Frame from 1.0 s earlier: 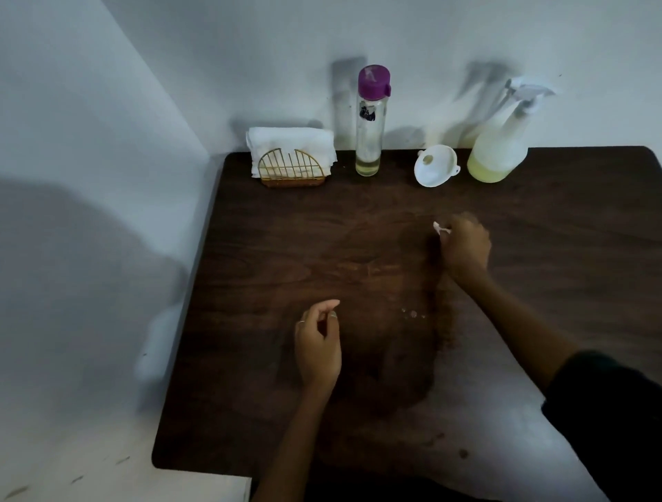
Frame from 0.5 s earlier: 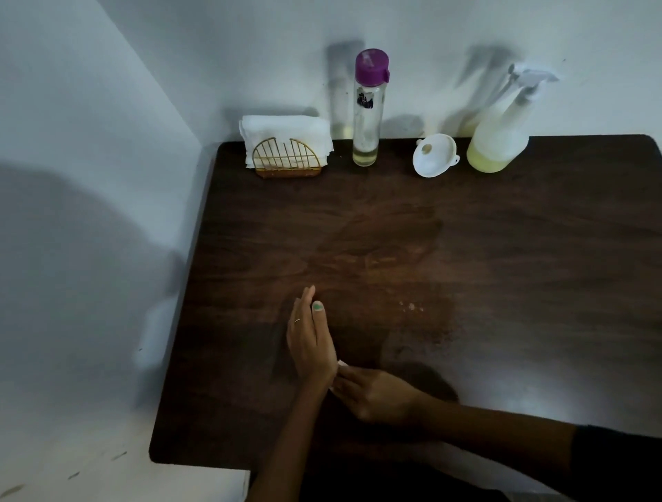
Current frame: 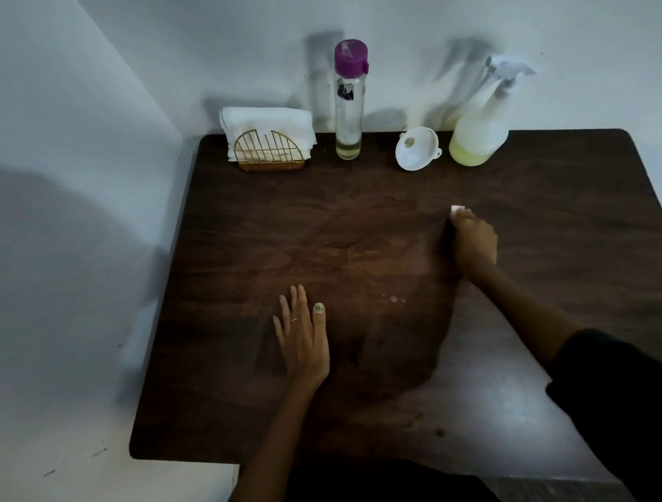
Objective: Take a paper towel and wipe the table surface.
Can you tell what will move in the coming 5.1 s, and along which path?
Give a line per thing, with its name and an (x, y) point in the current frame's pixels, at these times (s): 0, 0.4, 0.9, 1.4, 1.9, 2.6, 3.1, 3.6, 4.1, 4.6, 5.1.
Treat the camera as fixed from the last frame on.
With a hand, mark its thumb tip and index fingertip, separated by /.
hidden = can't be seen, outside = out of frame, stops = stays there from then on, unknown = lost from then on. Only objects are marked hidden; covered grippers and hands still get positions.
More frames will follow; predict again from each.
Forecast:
crumpled white paper towel: (457, 211) (338, 382) (439, 239) (415, 269) (371, 379) (397, 339) (520, 252) (369, 423) (442, 318) (437, 301) (304, 338)
left hand: (314, 304)/(296, 285) (316, 303)/(298, 285) (329, 309)/(308, 289) (336, 312)/(313, 294) (345, 318)/(321, 299) (348, 319)/(322, 299) (347, 319)/(322, 300) (346, 319)/(322, 300) (342, 318)/(321, 299) (333, 324)/(318, 304) (280, 355)/(268, 333)
right hand: (458, 221)/(459, 215) (358, 386)/(347, 383) (444, 258)/(436, 240) (437, 287)/(422, 269) (386, 390)/(373, 366) (414, 359)/(399, 338) (534, 289)/(519, 258) (387, 433)/(368, 432) (453, 315)/(450, 311) (431, 334)/(433, 308) (297, 376)/(300, 342)

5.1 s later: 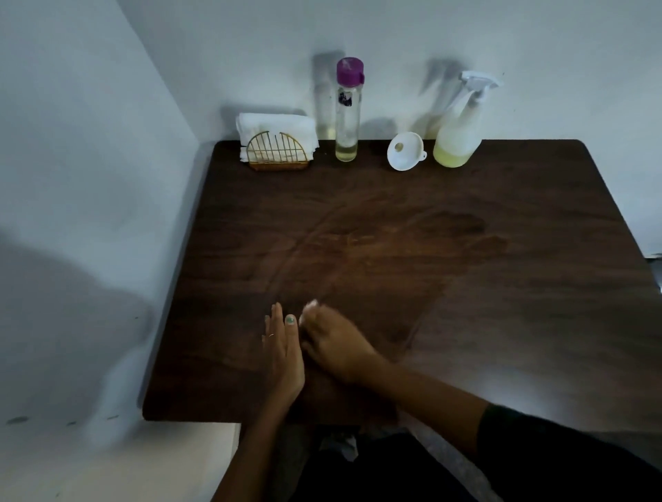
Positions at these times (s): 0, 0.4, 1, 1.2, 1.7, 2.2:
crumpled white paper towel: (309, 308) (447, 272) (476, 261) (471, 261) (501, 378) outside
left hand: (288, 318)/(276, 303) (302, 308)/(290, 294) (354, 279)/(341, 267) (382, 267)/(367, 256) (485, 231)/(472, 225) outside
right hand: (303, 341)/(305, 314) (451, 289)/(448, 276) (467, 285)/(465, 275) (475, 270)/(474, 273) (505, 364)/(491, 364) outside

